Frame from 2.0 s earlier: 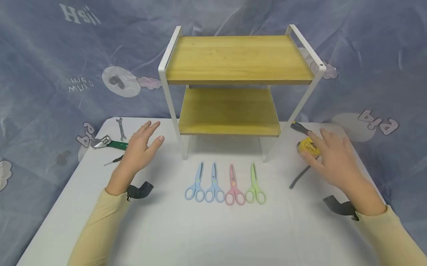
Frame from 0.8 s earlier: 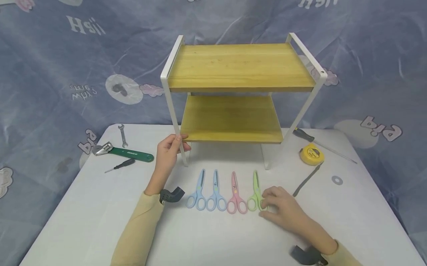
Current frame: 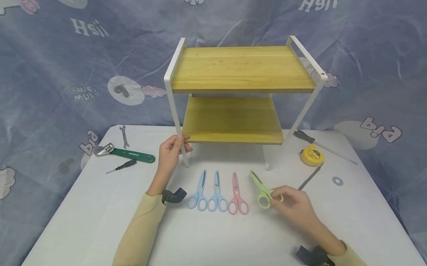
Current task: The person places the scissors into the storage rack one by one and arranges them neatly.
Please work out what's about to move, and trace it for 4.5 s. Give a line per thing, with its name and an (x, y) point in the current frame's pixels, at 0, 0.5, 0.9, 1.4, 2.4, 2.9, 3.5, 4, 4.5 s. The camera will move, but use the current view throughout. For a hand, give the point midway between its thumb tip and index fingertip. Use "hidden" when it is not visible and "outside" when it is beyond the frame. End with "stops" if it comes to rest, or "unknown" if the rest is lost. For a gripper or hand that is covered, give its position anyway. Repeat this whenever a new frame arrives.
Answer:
green scissors: (263, 189) (256, 128) (196, 72) (191, 71) stops
pink scissors: (237, 197) (237, 197) (237, 197) (237, 197) (237, 197) (238, 197) (256, 184) (246, 73) (225, 67)
right hand: (276, 201) (278, 147) (207, 79) (199, 82) (250, 209) (252, 218) (272, 202) (264, 96) (236, 77)

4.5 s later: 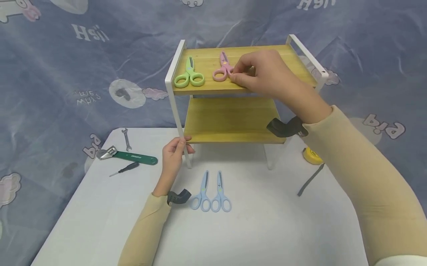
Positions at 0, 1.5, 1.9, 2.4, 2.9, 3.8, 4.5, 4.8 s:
blue scissors: (221, 194) (221, 194) (220, 194) (220, 198) (231, 198) (268, 128) (249, 67) (248, 68)
right hand: (237, 78) (243, 198) (230, 217) (236, 212) (241, 215) (285, 149) (261, 74) (262, 78)

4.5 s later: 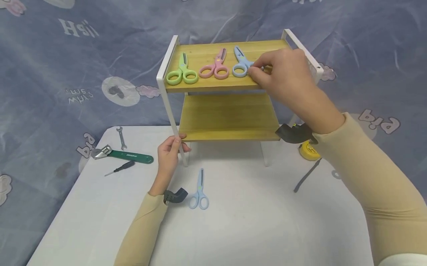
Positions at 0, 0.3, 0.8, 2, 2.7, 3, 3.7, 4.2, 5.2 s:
blue scissors: (199, 191) (199, 191) (199, 191) (199, 191) (199, 192) (201, 196) (210, 188) (227, 154) (272, 61)
right hand: (255, 70) (257, 74) (250, 72) (243, 141) (206, 209) (211, 214) (225, 197) unknown

